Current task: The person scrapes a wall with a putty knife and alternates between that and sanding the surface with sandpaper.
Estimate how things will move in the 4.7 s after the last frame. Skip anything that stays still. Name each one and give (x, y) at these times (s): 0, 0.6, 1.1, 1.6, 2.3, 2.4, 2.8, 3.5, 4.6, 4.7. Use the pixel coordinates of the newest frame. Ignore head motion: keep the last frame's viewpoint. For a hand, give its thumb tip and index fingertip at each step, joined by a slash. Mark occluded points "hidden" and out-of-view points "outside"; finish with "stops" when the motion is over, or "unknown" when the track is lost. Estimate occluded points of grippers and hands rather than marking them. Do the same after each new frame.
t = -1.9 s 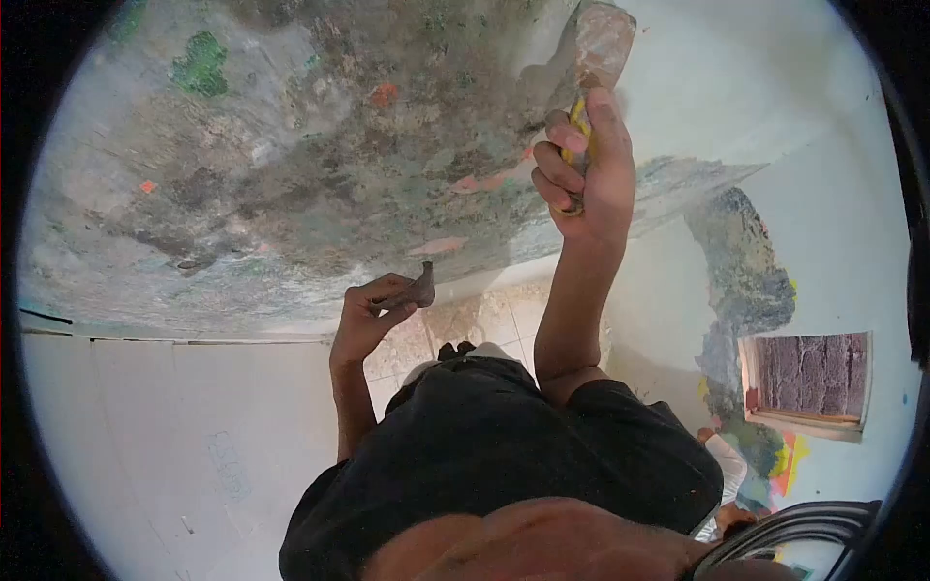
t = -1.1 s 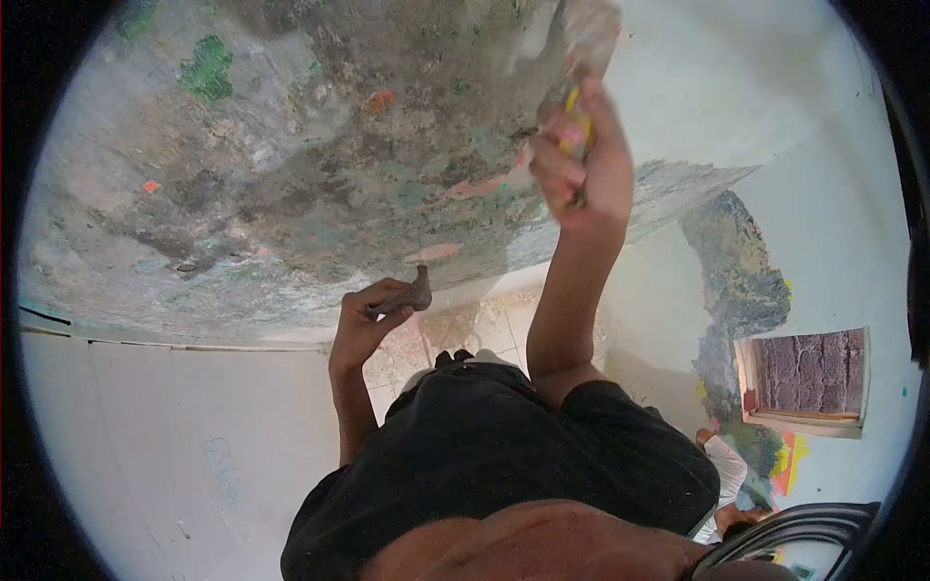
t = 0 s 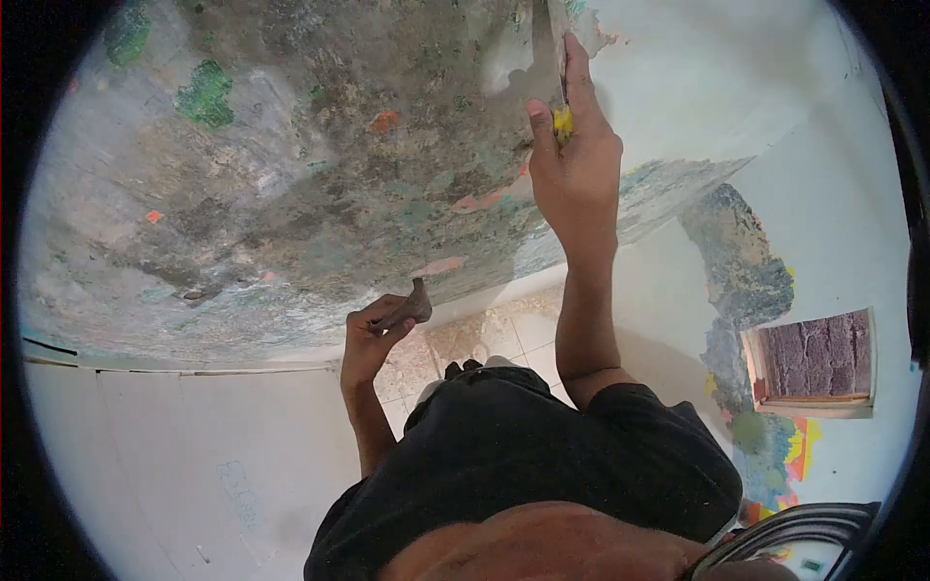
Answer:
yellow-handled putty knife: (562, 96) (558, 102) (566, 104) (592, 89) (582, 91) (588, 85) (589, 89) (594, 89) (627, 85) (638, 67)
right hand: (539, 106)/(574, 46) (540, 99)/(573, 45) (540, 98)/(578, 48) (558, 87)/(594, 38) (566, 86)/(594, 35) (566, 93)/(592, 39) (575, 88)/(599, 31) (575, 90)/(602, 38) (599, 68)/(598, 79) (623, 57)/(615, 71)

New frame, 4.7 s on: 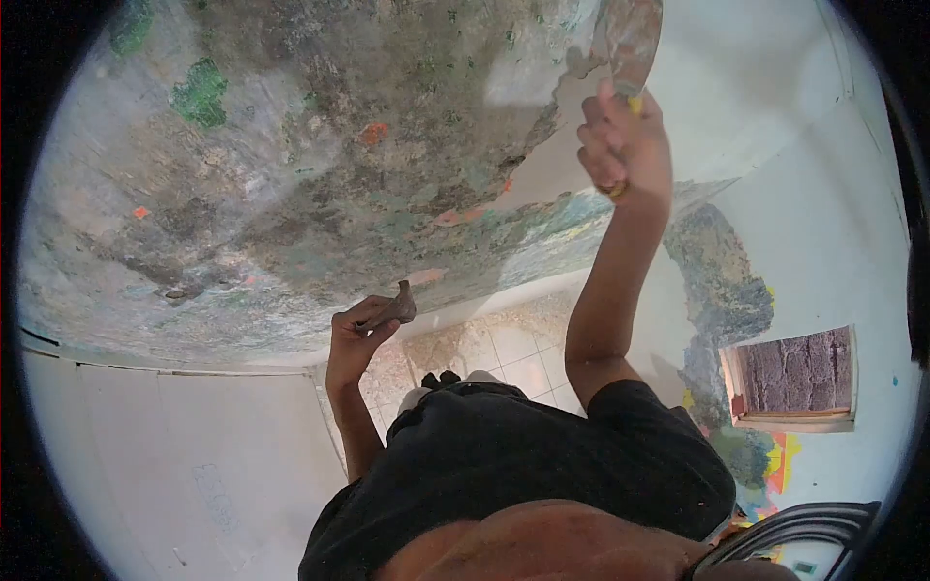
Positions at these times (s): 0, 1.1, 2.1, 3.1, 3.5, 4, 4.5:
yellow-handled putty knife: (628, 90) (638, 83) (629, 107) (598, 123) (596, 117) (605, 115) (597, 117)
piece of brown sandpaper: (398, 306) (399, 307) (415, 303) (408, 315) stops
left hand: (398, 324)/(399, 307) (399, 328)/(400, 312) (416, 323)/(416, 309) (404, 333)/(406, 319) (410, 338)/(413, 319) (402, 335)/(405, 318) (408, 341)/(411, 326)
right hand: (614, 80)/(604, 93) (646, 78)/(628, 72) (629, 108)/(604, 100) (597, 118)/(576, 101) (596, 110)/(572, 89) (606, 114)/(576, 71) (611, 105)/(565, 58)

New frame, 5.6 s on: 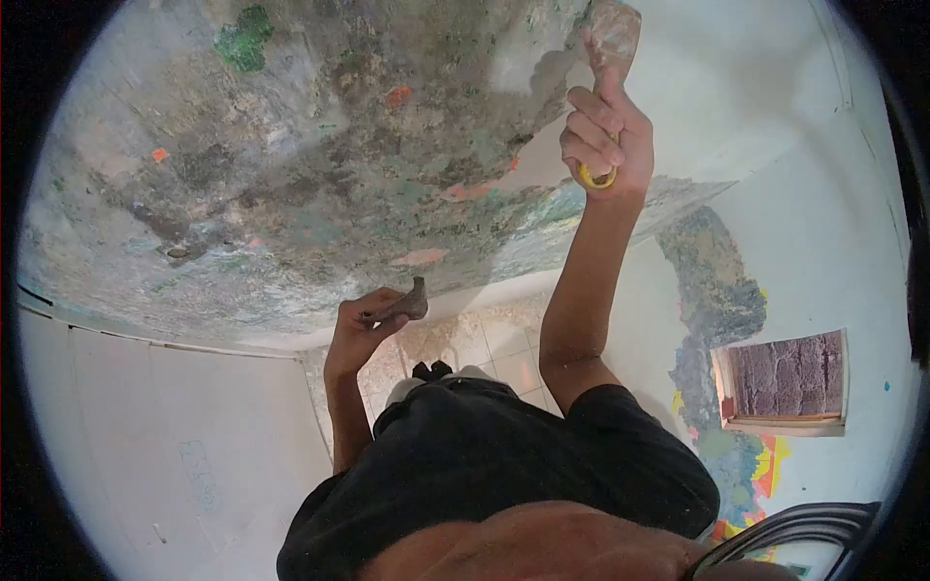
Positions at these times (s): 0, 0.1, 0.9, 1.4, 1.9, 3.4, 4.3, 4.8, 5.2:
yellow-handled putty knife: (607, 90) (624, 69) (610, 95) (615, 90) (614, 98) (623, 87) (619, 91) (527, 171) (494, 262)
piece of brown sandpaper: (410, 302) (408, 302) (406, 296) (420, 289) (431, 287) (451, 289) (439, 307) (435, 312) (389, 287)
left hand: (406, 321)/(408, 305) (401, 321)/(405, 306) (402, 314)/(406, 298) (418, 306)/(422, 289) (426, 301)/(429, 284) (447, 307)/(452, 289) (434, 323)/(438, 306) (428, 328)/(433, 309) (377, 308)/(386, 289)
right hand: (617, 76)/(589, 34) (633, 52)/(603, 11) (624, 83)/(591, 47) (627, 79)/(593, 43) (625, 82)/(592, 46) (633, 77)/(597, 39) (625, 78)/(592, 42) (519, 178)/(521, 190) (486, 290)/(478, 258)

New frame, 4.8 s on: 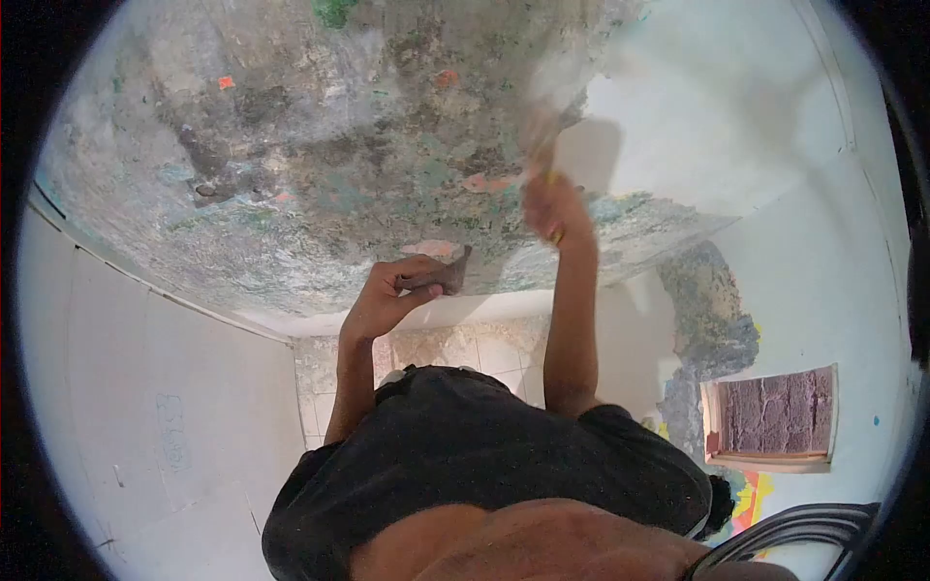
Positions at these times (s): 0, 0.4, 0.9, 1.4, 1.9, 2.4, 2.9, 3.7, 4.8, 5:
yellow-handled putty knife: (545, 163) (505, 240) (462, 275) (423, 259) (380, 202) (252, 127) (245, 131) (257, 127) (245, 131) (245, 132)
piece of brown sandpaper: (446, 273) (408, 242) (412, 233) (365, 244) (296, 264) (273, 285) (270, 279) (272, 290) (262, 314) (265, 315)
left hand: (438, 287)/(445, 269) (394, 259)/(404, 246) (382, 273)/(397, 242) (334, 275)/(349, 250) (285, 288)/(294, 269) (265, 307)/(265, 287) (265, 305)/(267, 284) (265, 315)/(267, 294) (258, 339)/(261, 319) (257, 339)/(260, 318)
right hand: (537, 168)/(537, 179) (496, 263)/(491, 237) (462, 297)/(460, 301) (420, 281)/(407, 271) (371, 223)/(368, 205) (241, 137)/(240, 133) (232, 139)/(235, 138) (240, 139)/(248, 141) (233, 140)/(242, 140) (231, 147)/(240, 146)

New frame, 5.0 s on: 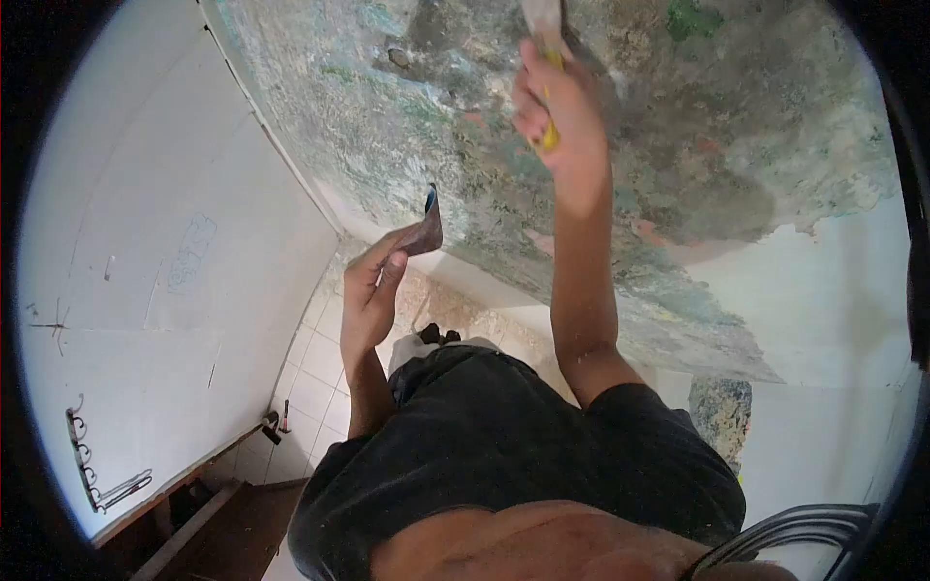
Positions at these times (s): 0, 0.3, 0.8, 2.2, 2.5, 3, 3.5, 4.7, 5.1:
yellow-handled putty knife: (549, 49) (538, 39) (546, 51) (574, 264) (614, 290) (677, 289) (717, 281) (740, 277) (737, 276)
piece of brown sandpaper: (426, 227) (412, 236) (413, 238) (531, 269) (579, 286) (601, 286) (589, 270) stops
left hand: (403, 246)/(413, 224) (394, 261)/(404, 237) (393, 262)/(405, 236) (525, 269)/(531, 262) (588, 273)/(585, 269) (602, 285)/(600, 277) (590, 268)/(584, 264) (593, 271)/(585, 267) (590, 266)/(584, 260)
right hand: (526, 50)/(528, 54) (517, 40)/(520, 44) (526, 43)/(527, 49) (585, 251)/(559, 255) (613, 291)/(603, 288) (682, 293)/(662, 289) (731, 284)/(716, 255) (752, 278)/(740, 245) (749, 276)/(738, 243)

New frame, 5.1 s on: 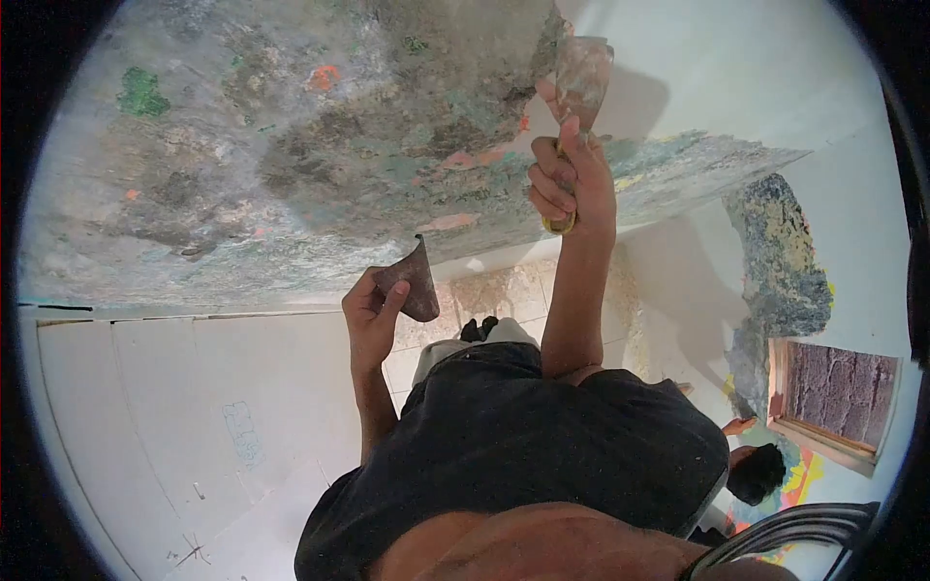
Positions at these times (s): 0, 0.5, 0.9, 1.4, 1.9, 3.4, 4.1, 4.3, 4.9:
yellow-handled putty knife: (573, 128) (567, 121) (570, 103) (574, 78) (580, 76) (533, 278) (493, 332) (453, 251) (486, 19)
piece of brown sandpaper: (413, 282) (399, 286) (399, 286) (391, 299) (379, 316) (451, 262) (555, 250) (621, 242) (586, 253)
left hand: (402, 280)/(399, 273) (389, 285)/(387, 281) (390, 289)/(387, 286) (383, 303)/(380, 299) (370, 318)/(369, 312) (479, 312)/(496, 287) (489, 357)/(498, 348) (432, 284)/(444, 270) (479, 56)/(469, 43)
right hand: (584, 115)/(539, 83) (576, 95)/(536, 65) unknown

